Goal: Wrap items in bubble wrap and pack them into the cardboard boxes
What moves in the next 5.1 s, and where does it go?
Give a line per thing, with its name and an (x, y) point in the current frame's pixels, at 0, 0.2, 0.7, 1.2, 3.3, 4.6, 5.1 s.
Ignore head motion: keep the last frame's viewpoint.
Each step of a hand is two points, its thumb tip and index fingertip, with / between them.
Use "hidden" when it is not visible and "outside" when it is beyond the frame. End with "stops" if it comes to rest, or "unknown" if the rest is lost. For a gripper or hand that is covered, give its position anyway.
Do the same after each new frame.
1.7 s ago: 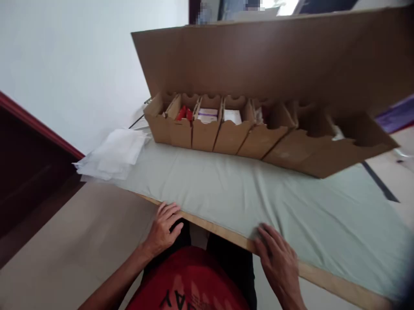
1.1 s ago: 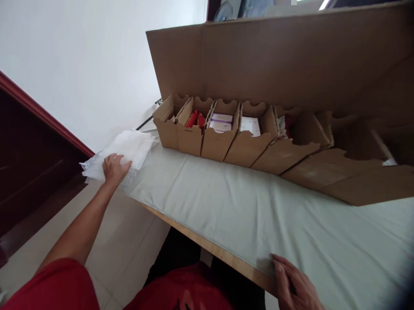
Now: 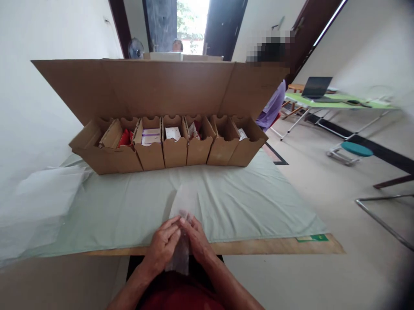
bubble wrap sheet: (181, 226) (181, 231) (180, 211) (178, 223) (184, 219) (185, 225) (189, 223)
left hand: (180, 231)/(188, 225) (173, 222)/(179, 221) (163, 193)/(164, 197) (185, 240)/(188, 220) (175, 193)/(166, 173) (163, 247)/(167, 252) (159, 238)/(161, 228)
right hand: (179, 218)/(175, 217) (183, 218)/(178, 221) (195, 235)/(189, 243) (243, 182)/(239, 179) (222, 186)/(224, 175) (219, 246)/(213, 246) (221, 228)/(221, 231)

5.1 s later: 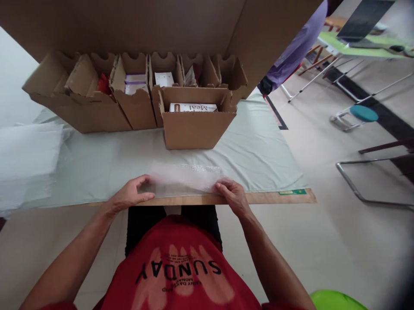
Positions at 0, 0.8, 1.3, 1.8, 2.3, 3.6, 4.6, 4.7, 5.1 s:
bubble wrap sheet: (184, 179) (185, 179) (185, 179) (184, 179) (184, 180) (176, 177) stops
left hand: (155, 191)/(156, 184) (157, 182)/(153, 189) (157, 179)/(154, 175) (198, 194)/(201, 181) (189, 196)/(192, 182) (170, 194)/(173, 197) (166, 183)/(159, 166) (165, 183)/(161, 166) (166, 181)/(167, 170)
right hand: (215, 183)/(215, 186) (214, 180)/(215, 182) (216, 183)/(218, 175) (216, 182)/(220, 174) (211, 179)/(219, 184) (184, 193)/(188, 178) (187, 184)/(191, 188) (186, 183)/(189, 188) (189, 182)/(190, 178)

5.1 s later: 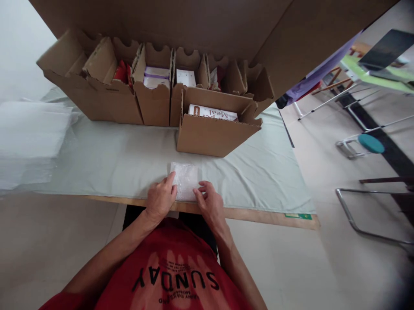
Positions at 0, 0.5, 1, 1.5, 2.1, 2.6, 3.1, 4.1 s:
bubble wrap sheet: (184, 181) (181, 179) (180, 186) (178, 184) (182, 191) (220, 177) (282, 116) (200, 154)
cardboard box with Super Meal carton: (214, 125) (214, 125) (214, 125) (214, 125) (214, 125) (214, 125) (220, 118) (223, 111)
left hand: (172, 184)/(174, 173) (168, 188)/(170, 173) (173, 196)/(175, 197) (170, 184)/(169, 173) (172, 191)/(172, 191) (194, 151)/(200, 137) (192, 124)/(203, 117) (190, 147)/(192, 150)
right hand: (196, 189)/(197, 185) (185, 202)/(179, 190) (184, 199)/(182, 193) (187, 182)/(186, 178) (186, 194)/(183, 184) (220, 173)/(218, 181) (281, 109)/(281, 119) (211, 150)/(193, 154)

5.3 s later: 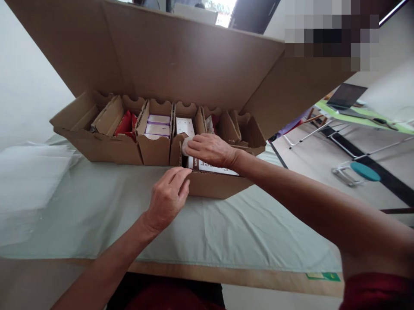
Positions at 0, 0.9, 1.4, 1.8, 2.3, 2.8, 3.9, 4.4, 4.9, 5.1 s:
bubble wrap sheet: (188, 146) (188, 161) (188, 163) (187, 162) (187, 162) (187, 160) (189, 159) (188, 159) (186, 158) (163, 154)
cardboard box with Super Meal carton: (212, 172) (216, 175) (217, 175) (217, 176) (217, 176) (215, 175) (218, 177) (217, 174) (215, 177) (200, 178)
left hand: (184, 180)/(192, 172) (184, 176)/(191, 173) (183, 176)/(191, 171) (179, 184)/(185, 169) (176, 189)/(176, 173) (186, 186)/(181, 165) (195, 181)/(188, 165) (186, 181)/(177, 163) (185, 182)/(185, 167) (160, 186)/(160, 164)
right hand: (190, 151)/(189, 154) (191, 156)/(186, 158) (193, 159)/(190, 164) (194, 155)/(187, 159) (251, 164)/(239, 166) (194, 159)/(192, 164) (205, 160)/(188, 163) (225, 152)/(213, 151) (237, 187)/(230, 173) (235, 195)/(231, 173)

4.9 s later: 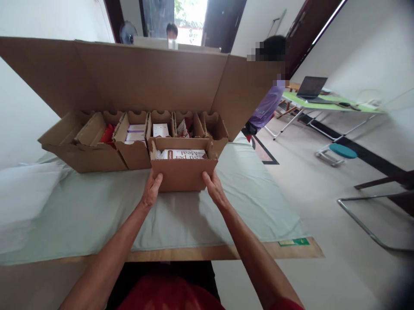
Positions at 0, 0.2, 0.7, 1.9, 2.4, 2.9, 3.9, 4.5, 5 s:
bubble wrap sheet: (161, 155) (137, 152) (131, 150) (217, 169) (244, 161) (243, 135) hidden hidden hidden
cardboard box with Super Meal carton: (183, 166) (163, 164) (163, 165) (242, 197) (258, 191) (250, 155) (242, 144) (238, 142) (238, 142)
open brown cardboard box: (214, 130) (214, 130) (214, 130) (214, 130) (214, 130) (214, 130) (214, 130) (213, 155) (219, 213)
left hand: (160, 174)/(162, 163) (134, 177)/(136, 161) (125, 179)/(129, 161) (206, 187)/(210, 174) (226, 182)/(221, 170) (224, 198)/(225, 185) (222, 201)/(223, 190) (204, 192)/(206, 182) (188, 210)/(188, 191)
right hand: (202, 171)/(201, 163) (194, 175)/(195, 161) (192, 175)/(192, 158) (247, 224)/(261, 210) (241, 220)/(290, 216) (238, 172)/(274, 166) (231, 159)/(255, 155) (228, 158)/(224, 158) (266, 244)/(262, 242)

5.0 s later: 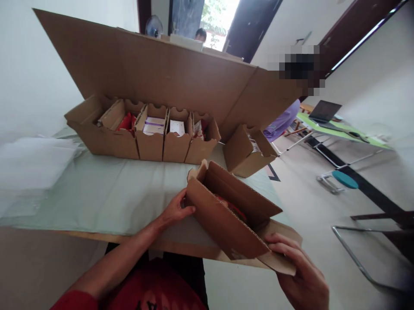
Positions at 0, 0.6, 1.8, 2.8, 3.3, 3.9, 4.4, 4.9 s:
open brown cardboard box: (233, 215) (193, 161) stops
bubble wrap sheet: (36, 165) (36, 165) (6, 164) (180, 232) (183, 217) (177, 213) (165, 204) (157, 211)
left hand: (197, 208)/(197, 190) (169, 174)/(165, 160) (44, 163)/(52, 161) (156, 215)/(148, 202) (151, 192)/(153, 184) (181, 232)/(184, 215) (148, 197)/(157, 195) (141, 202)/(143, 189)
right hand: (272, 252)/(269, 249) (219, 166)/(227, 153) (212, 205)/(213, 203) (231, 229)/(232, 228) (220, 239)/(219, 243) (219, 235)/(224, 228) (157, 229)/(153, 220) (165, 230)/(161, 221)

